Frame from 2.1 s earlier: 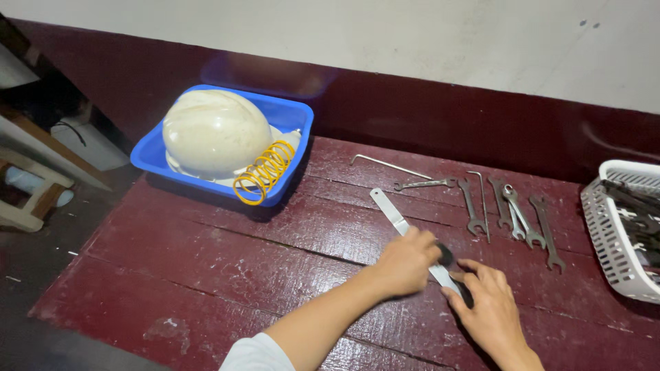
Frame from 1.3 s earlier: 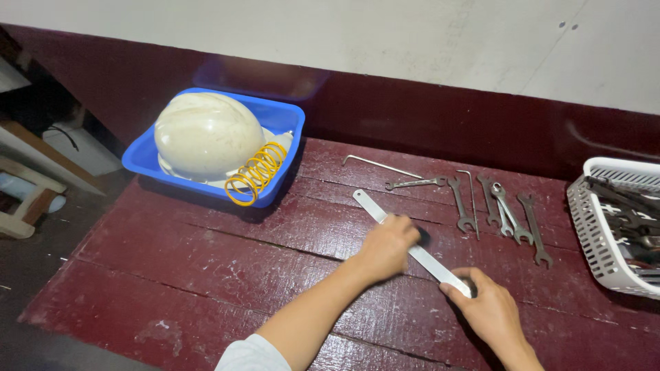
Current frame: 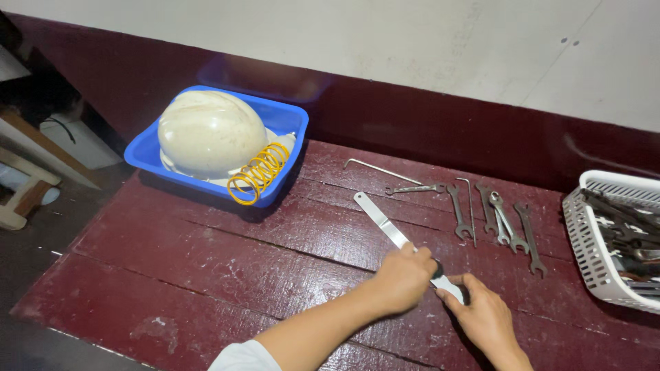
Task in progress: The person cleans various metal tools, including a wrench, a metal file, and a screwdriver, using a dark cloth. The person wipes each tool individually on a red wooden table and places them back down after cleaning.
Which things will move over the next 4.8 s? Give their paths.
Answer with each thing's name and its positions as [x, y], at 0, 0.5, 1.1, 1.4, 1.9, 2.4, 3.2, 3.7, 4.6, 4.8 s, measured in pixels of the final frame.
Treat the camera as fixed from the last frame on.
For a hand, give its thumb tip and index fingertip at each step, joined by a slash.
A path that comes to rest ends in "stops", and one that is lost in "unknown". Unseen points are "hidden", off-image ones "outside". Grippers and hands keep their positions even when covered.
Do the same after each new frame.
steel ruler: [410, 249] [411, 249] [411, 248] [412, 248] [413, 246] [451, 224] [429, 239] [447, 293] [457, 267] [454, 268]
black and white cloth: [433, 268] [417, 249] [382, 207] [432, 260] [425, 247] [367, 203] [411, 260] [410, 292] [438, 248] [388, 208]
left hand: [419, 275]/[421, 270] [405, 260]/[410, 253] [385, 225]/[387, 222] [422, 271]/[431, 266] [416, 263]/[419, 258] [365, 188]/[368, 185] [429, 256]/[430, 253] [425, 303]/[423, 302] [427, 252]/[430, 246] [392, 220]/[393, 215]
right hand: [440, 292]/[452, 281] [440, 293]/[453, 283] [440, 291]/[451, 280] [440, 293]/[452, 282] [440, 292]/[452, 281] [470, 271]/[452, 267] [443, 287]/[427, 285] [493, 269]/[464, 263] [484, 275]/[464, 255] [473, 276]/[459, 253]

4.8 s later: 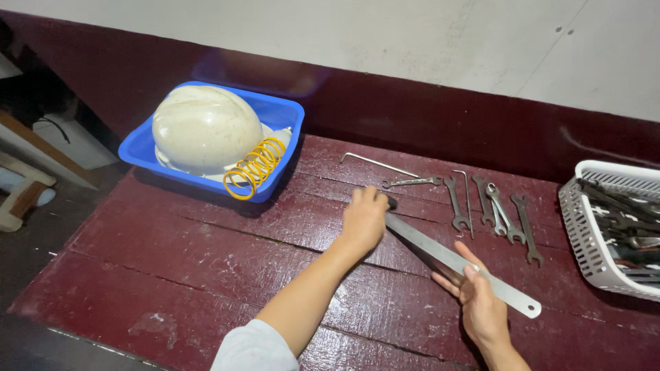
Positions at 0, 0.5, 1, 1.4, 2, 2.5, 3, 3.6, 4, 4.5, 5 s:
steel ruler: [452, 260] [448, 261] [447, 261] [447, 260] [447, 255] [482, 249] [508, 242] [630, 202] outside outside outside
black and white cloth: [386, 202] [383, 204] [381, 204] [380, 202] [401, 227] [386, 201] [416, 253] [533, 205] [588, 200] [560, 229] [555, 231]
left hand: [389, 213]/[390, 209] [379, 219]/[382, 208] [378, 221]/[381, 208] [375, 218]/[379, 204] [419, 244]/[410, 210] [384, 210]/[393, 189] [426, 230]/[423, 236] [535, 176]/[538, 192] [614, 166]/[606, 187] [582, 228]/[560, 214] [597, 221]/[581, 212]
right hand: [470, 267]/[456, 245] [466, 268]/[454, 247] [465, 268]/[452, 249] [465, 266]/[453, 247] [468, 265]/[453, 247] [521, 264]/[504, 239] [558, 252]/[549, 244] [616, 266]/[623, 258] [604, 265]/[612, 259] [604, 268]/[617, 264] [601, 275]/[613, 267]

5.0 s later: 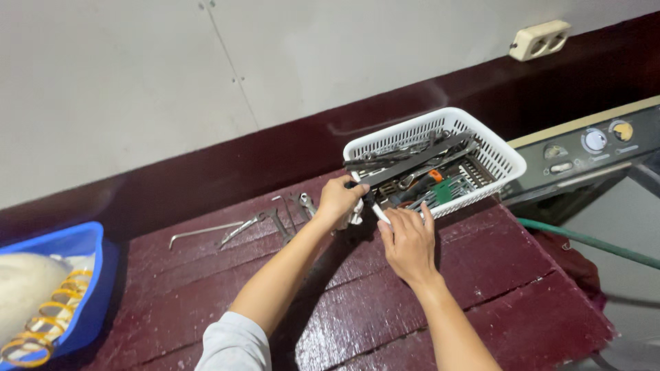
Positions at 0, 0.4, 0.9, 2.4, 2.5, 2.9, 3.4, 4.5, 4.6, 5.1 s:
steel ruler: [412, 162] [407, 144] [401, 138] [376, 134] stops
black and white cloth: [354, 206] [348, 205] [362, 217] [362, 217] [361, 215] [359, 215] [367, 219] stops
left hand: [368, 184]/[362, 183] [355, 189]/[346, 190] [363, 213]/[353, 212] [365, 212]/[355, 212] [364, 212]/[354, 211] [361, 208]/[353, 204] [371, 219]/[369, 189] stops
right hand: [381, 223]/[387, 212] [386, 212]/[388, 204] [380, 158]/[376, 147] [376, 163]/[381, 148] [379, 160]/[383, 145] [431, 160]/[428, 153] [414, 176]/[413, 161] [439, 165]/[426, 146] [439, 164]/[426, 146] [417, 169]/[416, 158]

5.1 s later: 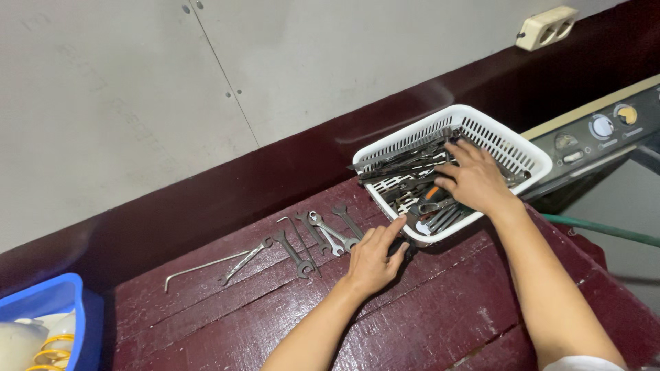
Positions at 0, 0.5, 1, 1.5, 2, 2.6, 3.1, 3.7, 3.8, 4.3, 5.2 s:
black and white cloth: [403, 248] [403, 248] [407, 247] [405, 247] [405, 248] [396, 252] [398, 252] [400, 253] [401, 254] [405, 254] outside
dark three-way socket wrench: [448, 155] [448, 155] [455, 156] [471, 139] [459, 150] [447, 153] [452, 151] [460, 165] [460, 165] hidden hidden
left hand: [405, 247]/[402, 216] [406, 246]/[404, 215] [410, 247]/[407, 214] [408, 248]/[404, 216] [408, 248]/[405, 216] [398, 250]/[396, 219] [397, 251]/[396, 219] [400, 250]/[398, 217] [400, 251]/[398, 218] [412, 256]/[410, 220] outside
right hand: [444, 181]/[441, 169] [463, 163]/[454, 155] [444, 152]/[456, 150] [474, 123]/[468, 122] [450, 144]/[444, 138] [434, 162]/[439, 154] [423, 167]/[435, 160] [394, 201]/[393, 186] [391, 203]/[395, 188] [410, 178]/[416, 164] outside

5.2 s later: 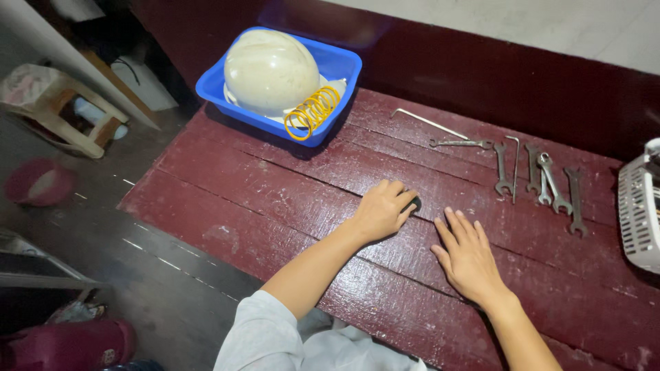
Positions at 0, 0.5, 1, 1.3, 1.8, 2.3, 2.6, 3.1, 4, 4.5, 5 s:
black and white cloth: [411, 202] [416, 212] [413, 209] [405, 200] [414, 193] [410, 184] [404, 158] [438, 175] [419, 152] [420, 140] [425, 170]
long silver hex key: [431, 124] [431, 124] [432, 123] [435, 107] [439, 174] [422, 177] [411, 170] [421, 171] stops
left hand: [415, 209]/[416, 197] [418, 219]/[413, 210] [416, 216]/[409, 208] [417, 196]/[413, 192] [426, 187]/[425, 159] [416, 175]/[415, 160] [407, 168]/[408, 152] [424, 180]/[436, 171] [423, 164]/[429, 156] [420, 158]/[419, 123] [431, 161]/[421, 147]
right hand: [435, 246]/[441, 220] [437, 192]/[440, 182] [428, 125]/[427, 118] [433, 112]/[432, 107] [447, 172]/[448, 167] [470, 166]/[431, 167] [446, 174]/[428, 167] [457, 178]/[440, 169] stops

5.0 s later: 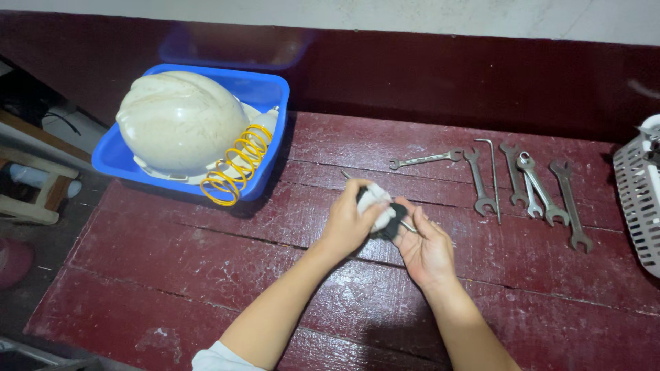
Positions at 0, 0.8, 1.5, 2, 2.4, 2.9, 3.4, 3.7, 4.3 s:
black and white cloth: [379, 212] [395, 212] [406, 222] [395, 211] [397, 213] [377, 201] [384, 205] [380, 200] [401, 222]
left hand: [383, 202]/[369, 185] [400, 221]/[398, 201] [397, 229]/[401, 203] [388, 219]/[394, 200] [387, 219]/[394, 200] [380, 210]/[384, 187] [382, 218]/[389, 195] [378, 212]/[385, 194] [387, 228]/[398, 207]

